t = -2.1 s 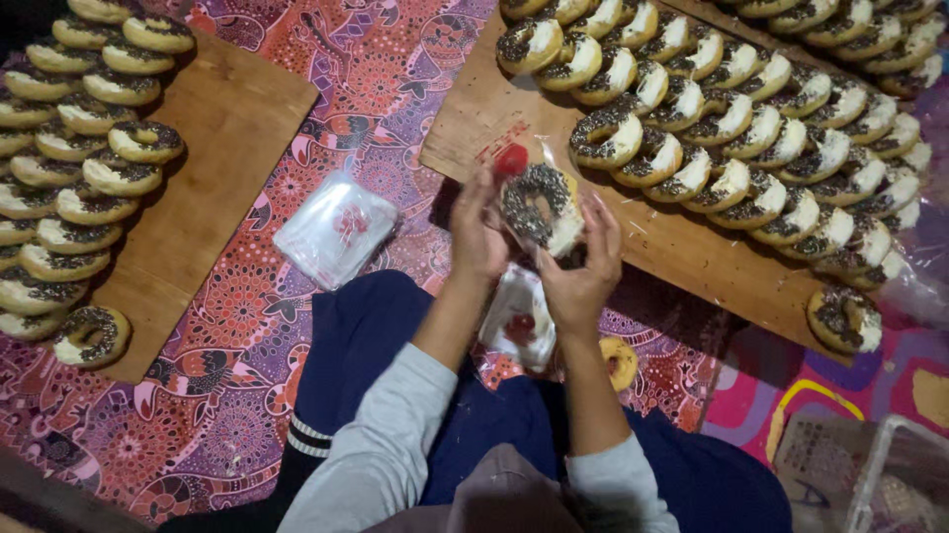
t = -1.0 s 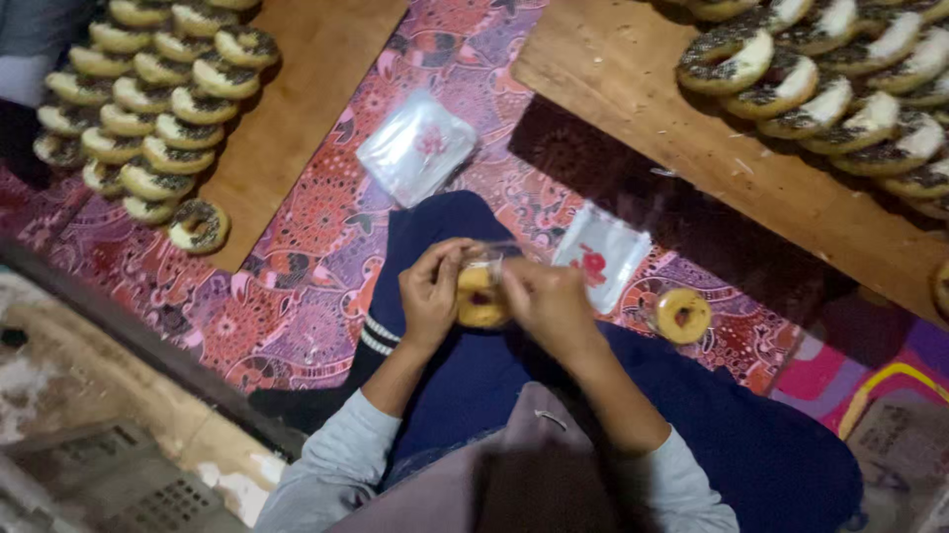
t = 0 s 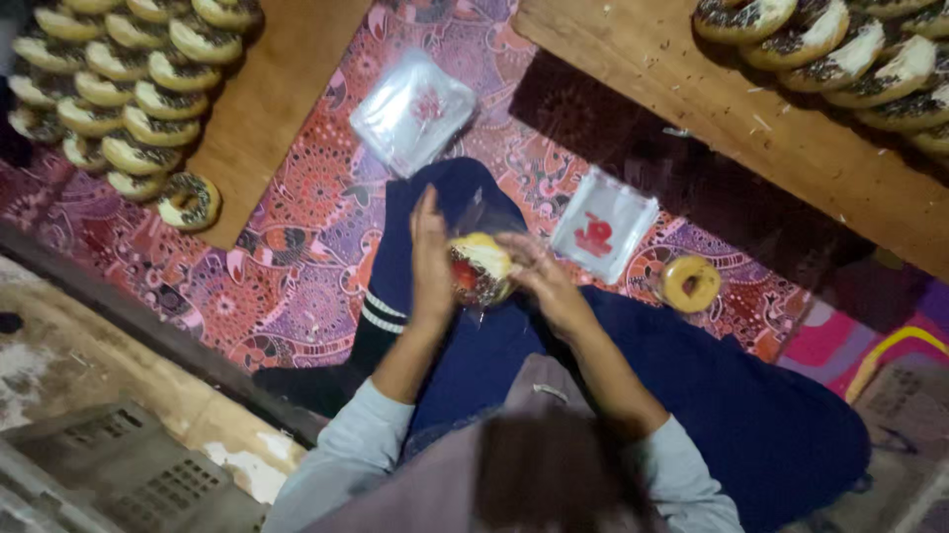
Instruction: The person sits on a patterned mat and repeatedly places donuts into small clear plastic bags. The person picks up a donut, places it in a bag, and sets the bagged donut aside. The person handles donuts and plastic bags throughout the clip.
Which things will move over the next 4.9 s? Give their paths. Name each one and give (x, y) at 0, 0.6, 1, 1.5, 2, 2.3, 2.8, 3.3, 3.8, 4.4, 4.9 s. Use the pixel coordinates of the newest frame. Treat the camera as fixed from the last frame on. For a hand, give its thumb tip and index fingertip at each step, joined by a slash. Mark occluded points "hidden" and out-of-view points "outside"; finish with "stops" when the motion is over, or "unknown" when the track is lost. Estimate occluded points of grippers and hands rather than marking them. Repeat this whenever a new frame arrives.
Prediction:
chocolate sprinkle and cream donut: (480, 268) (487, 257) (597, 258) (711, 288) stops
chocolate sprinkle and cream donut: (744, 13) (744, 13) (744, 13) (744, 13) (744, 13) (744, 13) (742, 8) (666, 77) (701, 158) (701, 133) (699, 149)
clear plastic bag with red logo: (477, 264) (486, 261) (596, 258) (709, 288) stops
clear plastic bag with red logo: hidden hidden hidden (622, 219) (679, 174) (668, 112) (587, 53) (610, 51) (588, 84) (694, 117) (694, 130)
left hand: (435, 214)/(453, 198) (448, 252)/(452, 272) (571, 262)/(566, 261) (613, 221)/(616, 205) (669, 146)/(679, 119) (650, 109)/(655, 66) (546, 24)/(576, 11) (584, 42)/(618, 1) (558, 75)/(578, 53) (680, 205)/(636, 151) (594, 123)/(580, 114)
right hand: (513, 267)/(502, 239) (530, 247)/(537, 259) (626, 236)/(618, 244) (695, 215)/(736, 207) (700, 176)/(712, 144) (654, 163)/(677, 116) (700, 62)/outside (626, 120)/(703, 66) (654, 186)/(731, 134) (661, 164)/(739, 115) (646, 178)/(732, 139)

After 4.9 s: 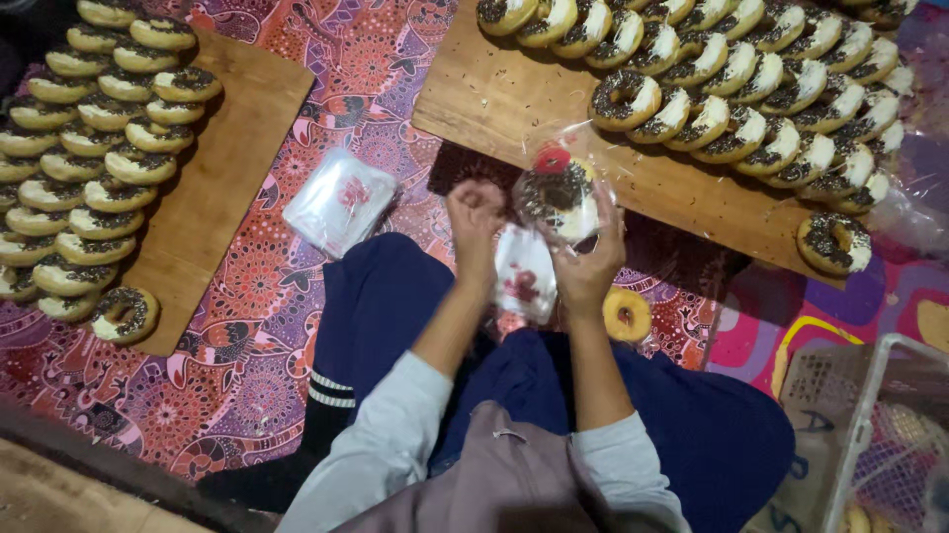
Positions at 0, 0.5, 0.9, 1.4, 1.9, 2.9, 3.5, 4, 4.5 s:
chocolate sprinkle and cream donut: (624, 314) (624, 314) (624, 314) (624, 314) (624, 314) (624, 314) (624, 314) (624, 314) (668, 333)
chocolate sprinkle and cream donut: (559, 200) (560, 198) (461, 292) (401, 337) (395, 341) (381, 326) (406, 315) (412, 323) (651, 299)
clear plastic bag with red logo: (624, 314) (624, 314) (624, 314) (624, 314) (624, 314) (624, 314) (624, 314) (624, 314) (667, 333)
clear plastic bag with red logo: (560, 185) (559, 200) (464, 288) (416, 326) (411, 329) (391, 316) (419, 313) (415, 324) (641, 301)
left hand: (484, 188)/(474, 181) (559, 275)/(550, 250) (449, 303)/(451, 292) (388, 295)/(397, 289) (394, 295)/(406, 290) (353, 300)/(372, 284) (375, 320)/(385, 324) (384, 337)/(382, 355) (592, 310)/(586, 305)
right hand: (534, 227)/(590, 189) (537, 227)/(592, 186) (474, 303)/(473, 280) (445, 278)/(446, 265) (413, 314)/(408, 302) (436, 322)/(423, 301) (462, 286)/(463, 301) (533, 301)/(537, 305) (659, 291)/(650, 291)

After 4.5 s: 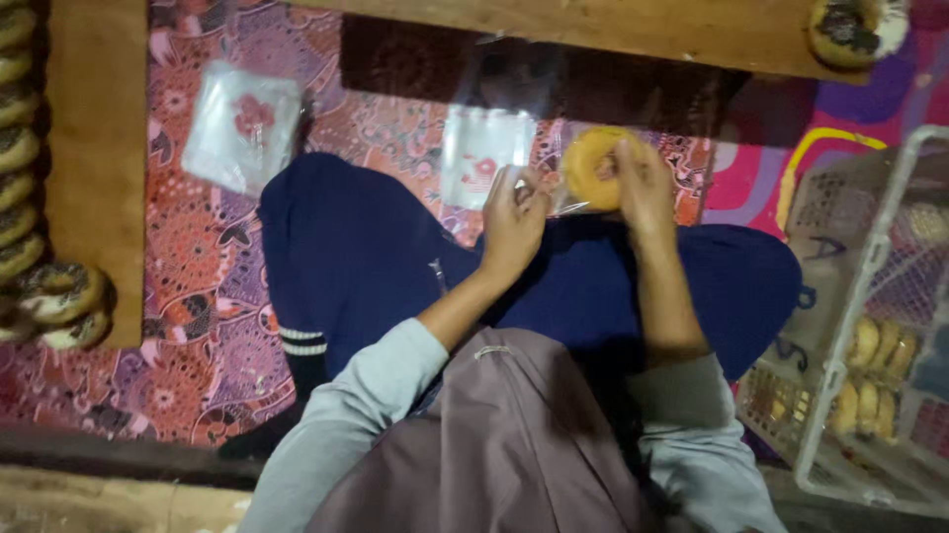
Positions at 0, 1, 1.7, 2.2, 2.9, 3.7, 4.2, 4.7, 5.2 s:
chocolate sprinkle and cream donut: (627, 208) (774, 225) hidden hidden hidden hidden hidden hidden hidden
chocolate sprinkle and cream donut: (601, 166) (763, 213) hidden hidden hidden hidden hidden hidden hidden
chocolate sprinkle and cream donut: outside outside outside outside outside (463, 32) (434, 24) (315, 206) (253, 324)
clear plastic bag with red logo: (625, 208) (773, 225) hidden hidden hidden hidden hidden hidden hidden
clear plastic bag with red logo: (596, 169) (763, 213) hidden hidden hidden hidden hidden hidden hidden
clear plastic bag with red logo: hidden hidden (489, 147) (481, 86) (431, 15) outside outside (192, 236) (138, 357)
left hand: (539, 194)/(531, 189) (642, 214)/(637, 178) (458, 136)/(456, 132) (433, 114)/(368, 60) (439, 54)/(428, 18) outside (478, 130)/(418, 78) (352, 229)/(346, 211) (294, 250)/(303, 240)
right hand: (614, 152)/(606, 154) (804, 241)/(790, 213) (789, 202)/(824, 181) (507, 119)/(508, 112) (465, 125)/(454, 80) (472, 79)/outside (441, 92)/outside (385, 210)/(374, 167) (295, 272)/(262, 252)

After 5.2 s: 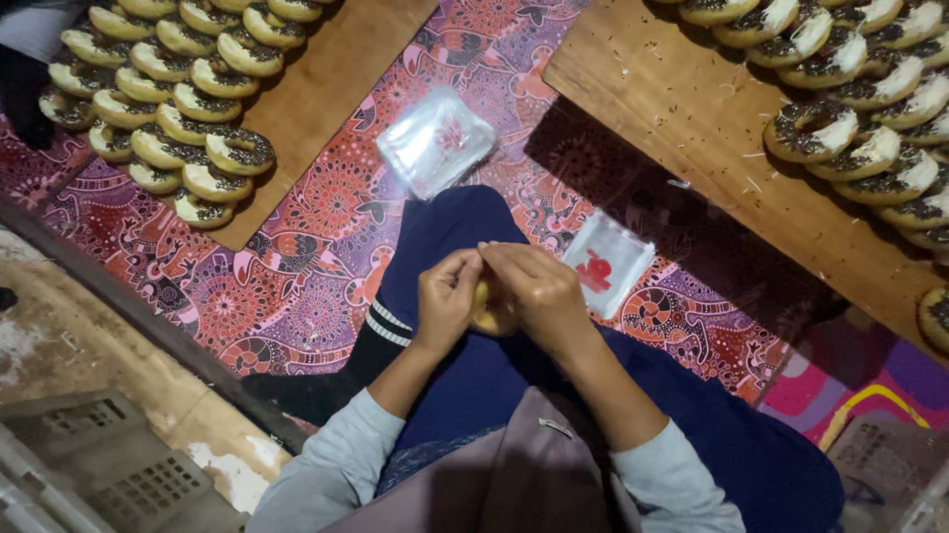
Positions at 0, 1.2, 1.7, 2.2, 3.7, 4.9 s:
chocolate sprinkle and cream donut: (492, 306) (495, 264) (653, 290) (679, 309) stops
chocolate sprinkle and cream donut: (811, 130) (811, 130) (811, 130) (811, 130) (804, 122) (704, 171)
clear plastic bag with red logo: (489, 296) (493, 267) (652, 290) (679, 309) stops
clear plastic bag with red logo: hidden hidden (624, 259) (644, 245) (668, 108) (707, 180)
left hand: (479, 259)/(488, 254) (463, 261)/(459, 278) (617, 251)/(617, 230) (645, 244)/(649, 210) (617, 82)/(661, 87) (681, 267)/(689, 242)
right hand: (497, 279)/(490, 253) (537, 263)/(546, 282) (680, 278)/(672, 278) (659, 238)/(659, 236) (751, 165)/(858, 112) (678, 211)/(744, 173)

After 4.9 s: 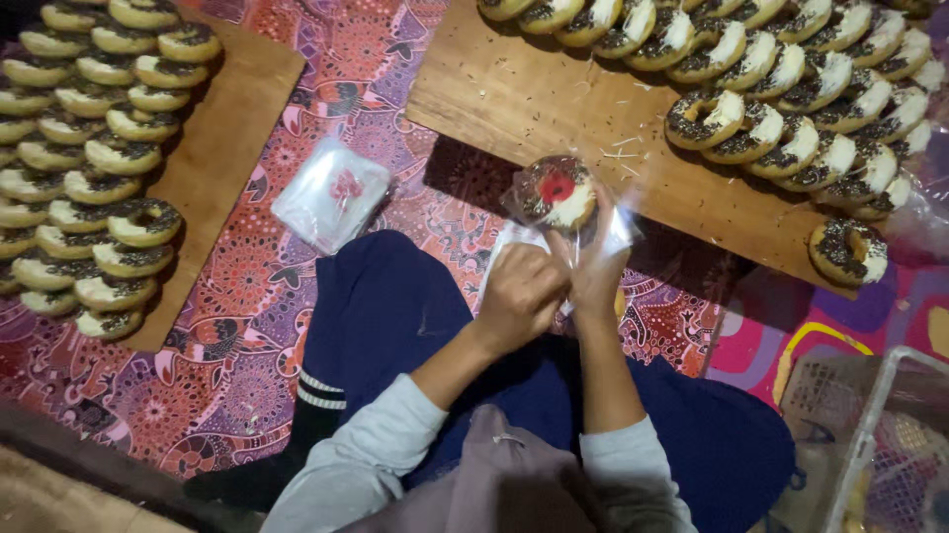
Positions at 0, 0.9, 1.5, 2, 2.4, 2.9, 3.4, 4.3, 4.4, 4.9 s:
chocolate sprinkle and cream donut: (556, 194) (401, 368) (407, 347) (405, 315) (425, 314) (611, 306) stops
clear plastic bag with red logo: (564, 200) (399, 359) (407, 342) (406, 316) (423, 315) (608, 306) stops
clear plastic bag with red logo: hidden hidden hidden hidden hidden (542, 272) (548, 258) (645, 229) (627, 229) (594, 174)
left hand: (565, 284)/(564, 260) (392, 323)/(397, 314) (354, 315)/(377, 297) (369, 326)/(375, 338) (405, 331)/(405, 341) (525, 258)/(529, 239) (550, 230)/(538, 190) (622, 254)/(612, 220) (613, 224)/(599, 188) (573, 147)/(575, 124)
right hand: (553, 231)/(594, 186) (397, 331)/(379, 304) (452, 338)/(436, 316) (456, 303)/(464, 318) (513, 298)/(509, 292) (646, 281)/(663, 277) (570, 240)/(571, 232) (619, 245)/(635, 205) (610, 249)/(623, 212) (694, 176)/(756, 111)

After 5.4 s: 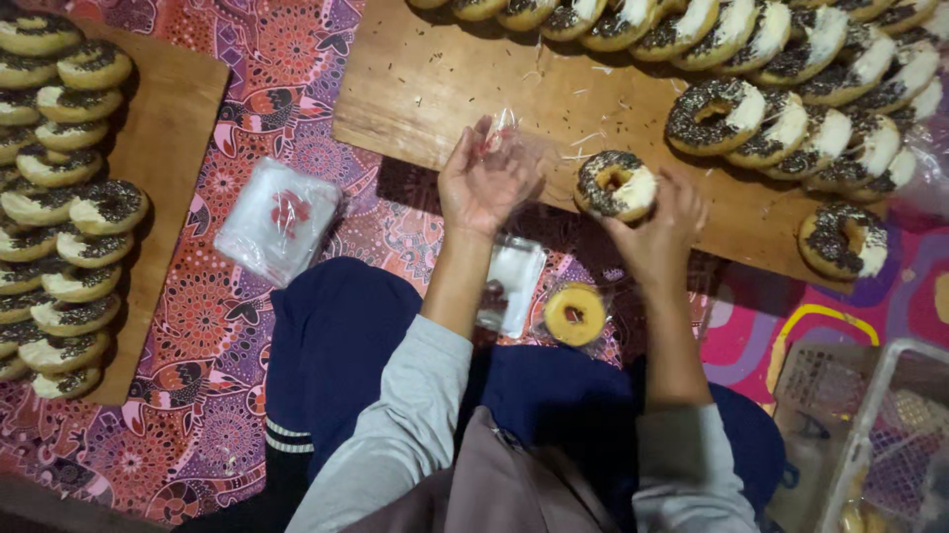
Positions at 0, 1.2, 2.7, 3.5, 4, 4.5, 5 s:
chocolate sprinkle and cream donut: (617, 185) (632, 208) (514, 302) (567, 275) (435, 352) (321, 455) (346, 446)
clear plastic bag with red logo: (507, 155) (573, 275) (494, 245) (567, 257) (443, 334) (347, 408) (366, 414)
left hand: (466, 136)/(483, 124) (516, 257)/(535, 242) (439, 227)/(461, 200) (566, 354)/(522, 305) (452, 406)/(453, 379) (323, 381)/(334, 368) (335, 390)/(348, 378)
right hand: (596, 218)/(653, 172) (613, 345)/(623, 321) (508, 327)/(560, 277) (558, 297)/(612, 254) (460, 362)/(471, 307) (337, 426)/(334, 412) (414, 341)/(411, 314)

